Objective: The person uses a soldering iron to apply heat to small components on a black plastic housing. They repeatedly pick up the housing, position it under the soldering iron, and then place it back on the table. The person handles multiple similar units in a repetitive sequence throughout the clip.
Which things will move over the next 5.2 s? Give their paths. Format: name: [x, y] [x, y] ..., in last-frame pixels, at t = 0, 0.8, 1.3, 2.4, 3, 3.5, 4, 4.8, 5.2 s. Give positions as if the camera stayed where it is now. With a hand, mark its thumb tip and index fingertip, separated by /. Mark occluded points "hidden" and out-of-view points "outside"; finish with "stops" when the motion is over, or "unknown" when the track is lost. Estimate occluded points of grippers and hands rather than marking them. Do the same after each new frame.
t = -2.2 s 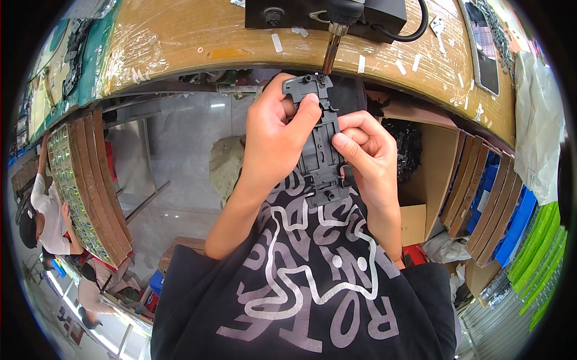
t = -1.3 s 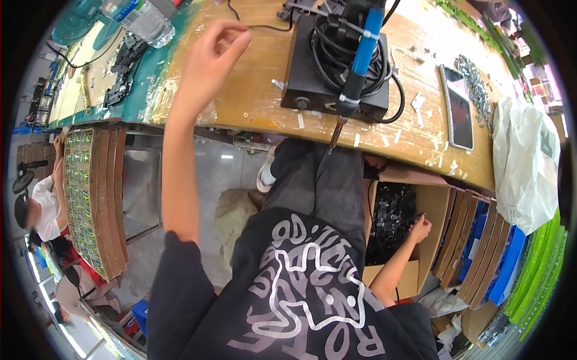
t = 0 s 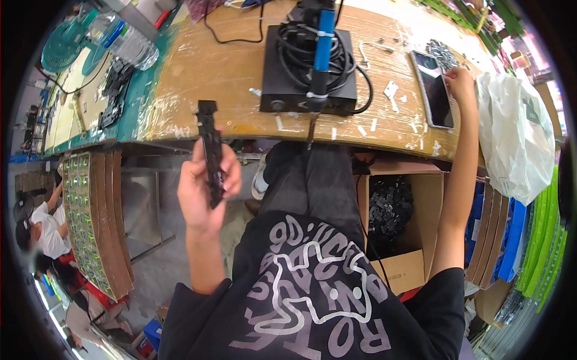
black plastic housing: [211, 153] [291, 188] [286, 182] [277, 203] [307, 239] [303, 230] [305, 196] stops
small gray metal piece: hidden [410, 143] [364, 173] [334, 188] hidden hidden hidden hidden hidden
left hand: [203, 159]/[224, 128] [303, 197]/[307, 165] [320, 191]/[294, 152] [316, 205]/[305, 179] [323, 214]/[315, 180] [315, 211]/[328, 199] [308, 173]/[307, 161] stops
right hand: [446, 78]/[448, 77] [415, 147]/[417, 131] [368, 176]/[371, 167] [338, 192]/[345, 186] [355, 201]/[353, 191] [337, 201]/[335, 195] [321, 206]/[318, 183] stops

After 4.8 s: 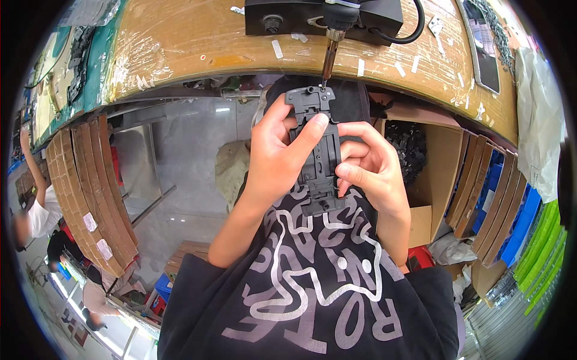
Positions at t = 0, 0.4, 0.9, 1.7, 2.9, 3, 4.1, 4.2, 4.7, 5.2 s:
black plastic housing: [317, 151] [318, 153] [319, 153] [317, 144] [317, 144] [318, 144] [318, 144] [318, 145] [319, 137] [416, 150]
left hand: [322, 120]/[319, 100] [323, 123]/[320, 103] [324, 122]/[319, 104] [322, 115]/[319, 97] [323, 113]/[319, 96] [323, 113]/[319, 96] [323, 110]/[320, 94] [323, 112]/[320, 96] [324, 110]/[315, 94] [221, 43]/[229, 40]

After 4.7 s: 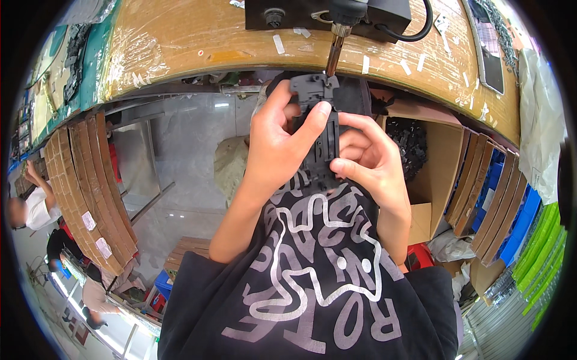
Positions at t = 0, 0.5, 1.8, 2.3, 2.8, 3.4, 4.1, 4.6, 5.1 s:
black plastic housing: [320, 135] [417, 147] hidden hidden hidden hidden hidden hidden hidden
black plastic housing: hidden hidden outside [138, 97] [337, 160] [356, 196] [325, 220] [313, 154] [316, 148]
small gray metal piece: hidden hidden hidden hidden [428, 136] [407, 163] hidden hidden hidden
left hand: [325, 107]/[316, 91] [218, 38]/[226, 35] unknown
right hand: [335, 164]/[338, 120] [417, 155]/[423, 155] [488, 26]/[487, 19] [513, 57]/[514, 47] [428, 141]/[441, 130] [407, 168]/[420, 155] [370, 198]/[388, 175] [336, 151]/[338, 132] [331, 156]/[340, 145]

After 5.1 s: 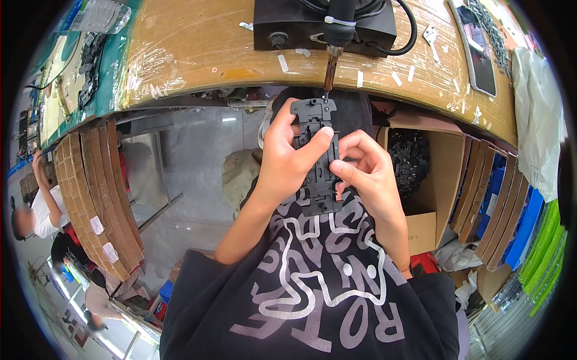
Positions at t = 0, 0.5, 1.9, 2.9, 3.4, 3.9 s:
left hand: [329, 131]/[321, 114] [329, 130]/[321, 113] [327, 125]/[321, 106] [329, 124]/[321, 106] [327, 133]/[313, 112] [158, 109]/[161, 98]
right hand: [332, 164]/[341, 154] [334, 162]/[342, 153] [334, 156]/[341, 148] [336, 156]/[342, 148] [339, 154]/[345, 149] [420, 175]/[421, 176]

